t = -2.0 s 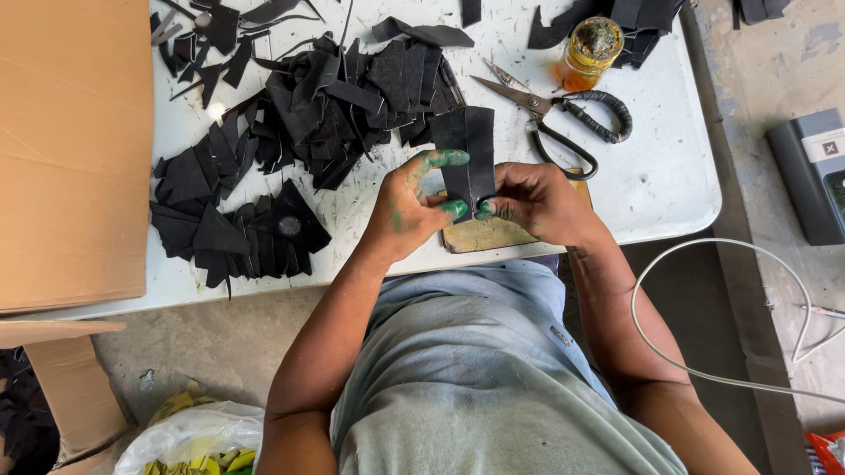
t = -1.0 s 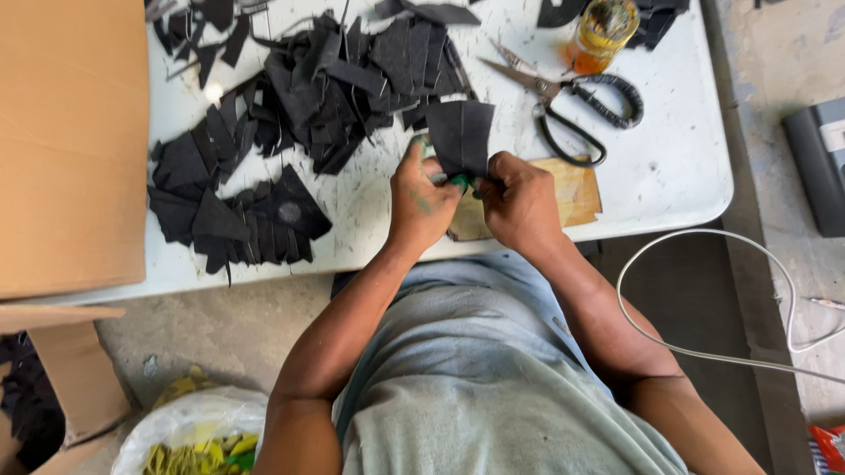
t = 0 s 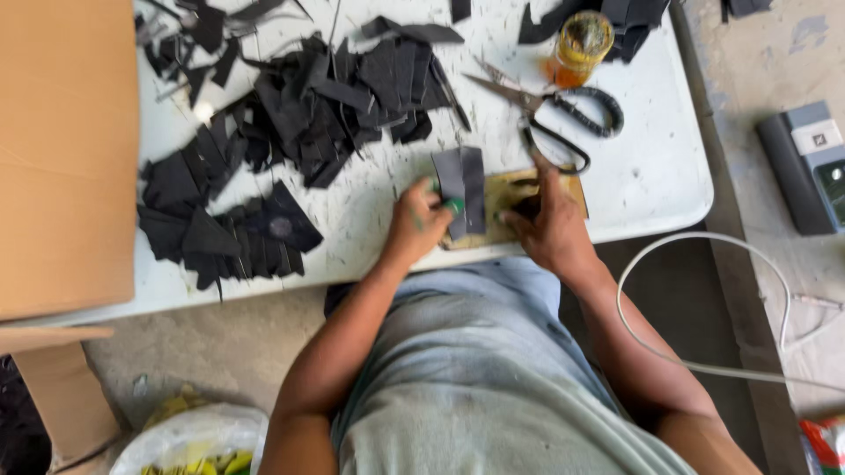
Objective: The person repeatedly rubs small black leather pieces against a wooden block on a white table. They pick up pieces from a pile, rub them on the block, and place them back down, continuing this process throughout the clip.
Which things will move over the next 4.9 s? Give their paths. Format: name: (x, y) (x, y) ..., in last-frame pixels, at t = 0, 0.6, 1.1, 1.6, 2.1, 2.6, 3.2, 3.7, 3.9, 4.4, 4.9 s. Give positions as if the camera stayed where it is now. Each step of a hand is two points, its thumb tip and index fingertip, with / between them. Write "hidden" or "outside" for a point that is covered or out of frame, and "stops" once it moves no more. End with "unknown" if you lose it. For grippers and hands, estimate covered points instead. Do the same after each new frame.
left hand: (461, 199)/(453, 176) (452, 215)/(448, 177) stops
right hand: (501, 209)/(529, 146) (486, 185)/(481, 178) (480, 192)/(475, 186) (487, 203)/(475, 198) (489, 204)/(481, 200) (490, 194)/(485, 187) (498, 202)/(491, 194) (499, 209)/(489, 203) (497, 208)/(491, 204) (478, 196)/(479, 189) (476, 198)/(480, 193)

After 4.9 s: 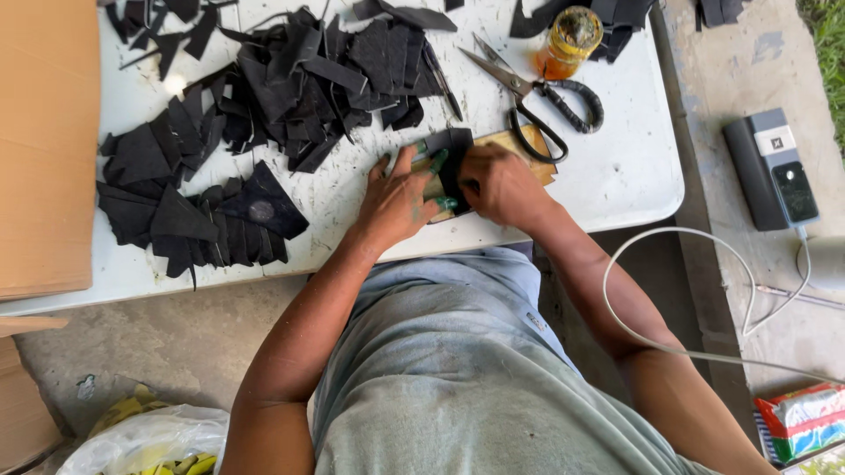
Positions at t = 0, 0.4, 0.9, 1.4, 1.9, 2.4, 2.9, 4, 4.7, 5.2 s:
black four-sided seamed leather piece: (450, 166) (448, 165) (454, 163) (449, 161) (451, 159) (459, 167) (490, 178) (742, 7) outside outside
flat yellowish wooden block: (485, 172) (485, 172) (485, 172) (485, 172) (485, 172) (485, 172) (485, 172) (490, 177) (480, 167) (466, 189)
left hand: (437, 207)/(428, 180) (433, 205)/(426, 183) (436, 205)/(434, 167) (433, 204)/(433, 160) (430, 200)/(432, 159) (432, 202)/(433, 163) (467, 176)/(467, 145) (473, 204)/(465, 171) (445, 217)/(452, 186) (386, 125)/(389, 98)
right hand: (465, 192)/(469, 187) (463, 178)/(466, 175) (465, 216)/(460, 173) (457, 183)/(459, 144) (459, 190)/(458, 152) (476, 218)/(469, 199) (491, 177)/(491, 159) (733, 2)/outside (549, 98)/(608, 33) (492, 108)/(499, 79)

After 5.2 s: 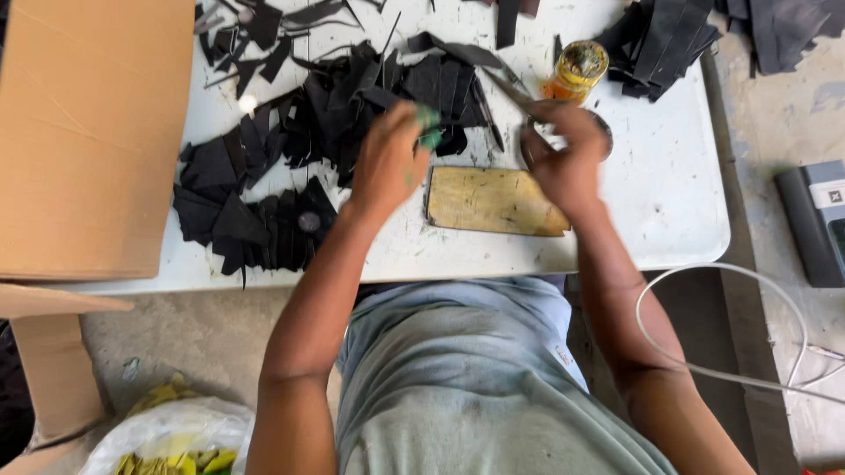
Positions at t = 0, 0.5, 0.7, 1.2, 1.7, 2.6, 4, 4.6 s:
black elongated angular leather piece: hidden hidden (384, 22) (390, 138) (437, 171) (457, 206) (452, 202) (452, 199)
black triangular leather piece: hidden hidden hidden hidden (486, 51) (522, 202) (470, 226) (469, 222)
left hand: (426, 151)/(431, 127) (407, 81)/(410, 73) (360, 21)/outside (388, 117)/(385, 82) (441, 148)/(446, 108) (451, 247)/(455, 183) (427, 240)/(453, 193) (427, 232)/(449, 189)
right hand: (525, 140)/(533, 114) (440, 144)/(444, 116) (438, 147)/(444, 124) (441, 98)/(448, 74) (500, 58)/(492, 55) (528, 209)/(538, 191) (482, 255)/(486, 237) (482, 255)/(485, 240)

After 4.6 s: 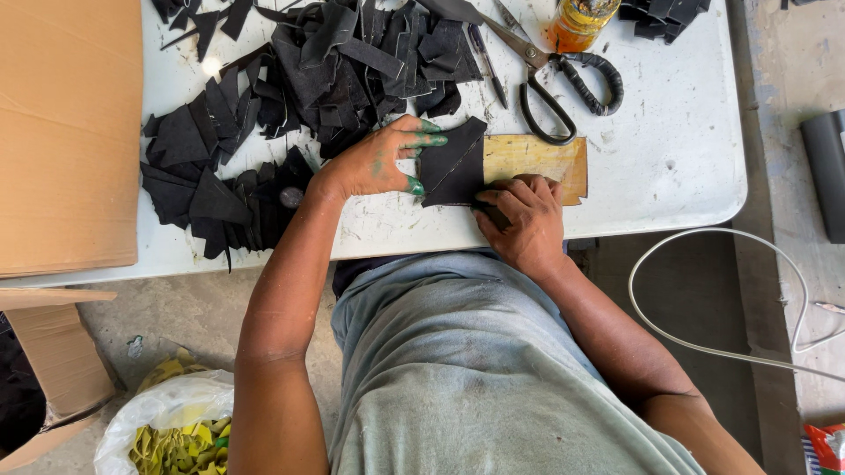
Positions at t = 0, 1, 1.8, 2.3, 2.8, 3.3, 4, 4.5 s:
black elongated angular leather piece: (446, 156) (448, 154) (445, 154) (441, 157) (450, 141) (478, 130) (480, 145) (473, 132)
black triangular leather piece: (465, 181) (459, 185) (456, 186) (454, 190) (476, 177) (504, 165) (507, 182) (506, 166)
left hand: (420, 193)/(442, 144) (441, 163)/(438, 131) (433, 164)/(436, 135) (418, 150)/(415, 129) (439, 151)/(431, 118) (469, 190)/(474, 143) (471, 197)/(484, 153) (470, 185)/(467, 139)
right hand: (480, 216)/(482, 200) (481, 211)/(475, 196) (472, 219)/(464, 205) (480, 226)/(488, 191) (503, 189)/(526, 131) (495, 189)/(491, 164) (499, 204)/(490, 188) (497, 191)/(491, 164)

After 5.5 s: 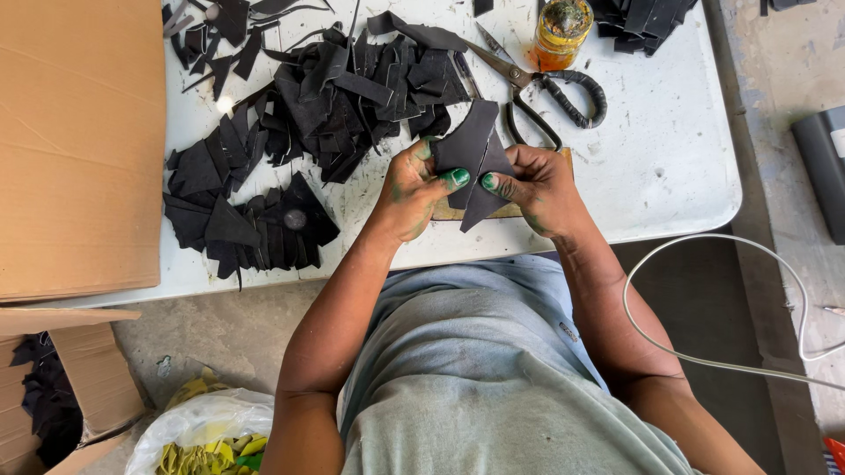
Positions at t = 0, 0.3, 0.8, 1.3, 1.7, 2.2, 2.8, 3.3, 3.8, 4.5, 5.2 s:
black elongated angular leather piece: (465, 146) (460, 151) (445, 165) (443, 189) (447, 184) (449, 182) (455, 179) (463, 185) (466, 172) (462, 188) (454, 173)
black triangular leather piece: (491, 181) (486, 184) (469, 196) (476, 215) (478, 208) (480, 205) (482, 199) (481, 207) (489, 201) (496, 213) (475, 196)
left hand: (465, 177)/(463, 144) (462, 181)/(460, 148) (450, 178)/(442, 143) (452, 179)/(450, 156) (457, 177)/(454, 159) (455, 160)/(460, 156) (462, 155)/(456, 166) (465, 168)/(464, 171) (471, 170)/(468, 159) (460, 175)/(464, 166) (454, 196)/(452, 163)
right hand: (488, 181)/(488, 177) (484, 179)/(482, 176) (474, 183)/(477, 183) (480, 179)/(478, 173) (477, 173)/(475, 165) (482, 164)/(483, 159) (485, 156)/(482, 155) (490, 172)/(490, 161) (495, 172)/(510, 133) (495, 165)/(489, 164) (480, 164)/(473, 158)

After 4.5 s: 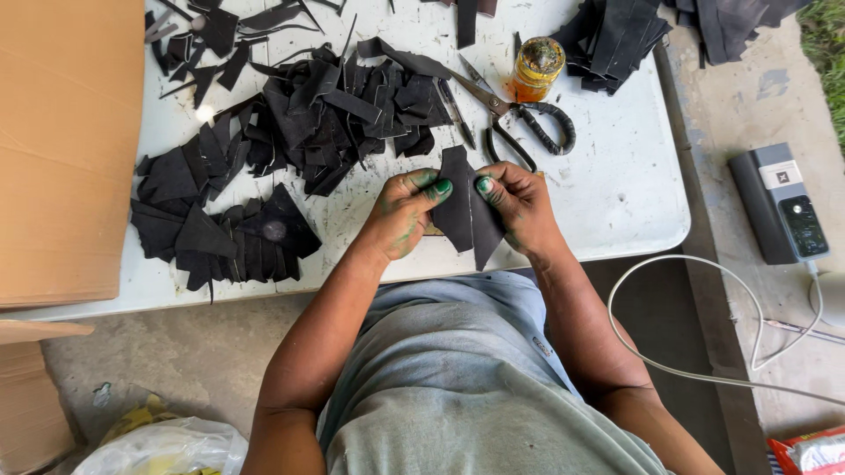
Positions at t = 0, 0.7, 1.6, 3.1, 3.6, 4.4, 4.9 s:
black elongated angular leather piece: (453, 201) (440, 187) (441, 183) (632, 2) stops
black triangular leather piece: (486, 224) (463, 209) (455, 206) (650, 22) stops
stack of black leather pieces: hidden hidden hidden hidden hidden outside (547, 106)
left hand: (448, 189)/(452, 180) (439, 210)/(437, 178) (432, 206)/(438, 182) (471, 221)/(471, 190) (434, 216)/(430, 196) (432, 223)/(425, 202) (516, 97)/(553, 89)
right hand: (481, 180)/(474, 179) (465, 180)/(457, 174) (459, 186)/(457, 151) (650, 32)/outside (623, 69)/(667, 12) outside (542, 174)/(564, 116)

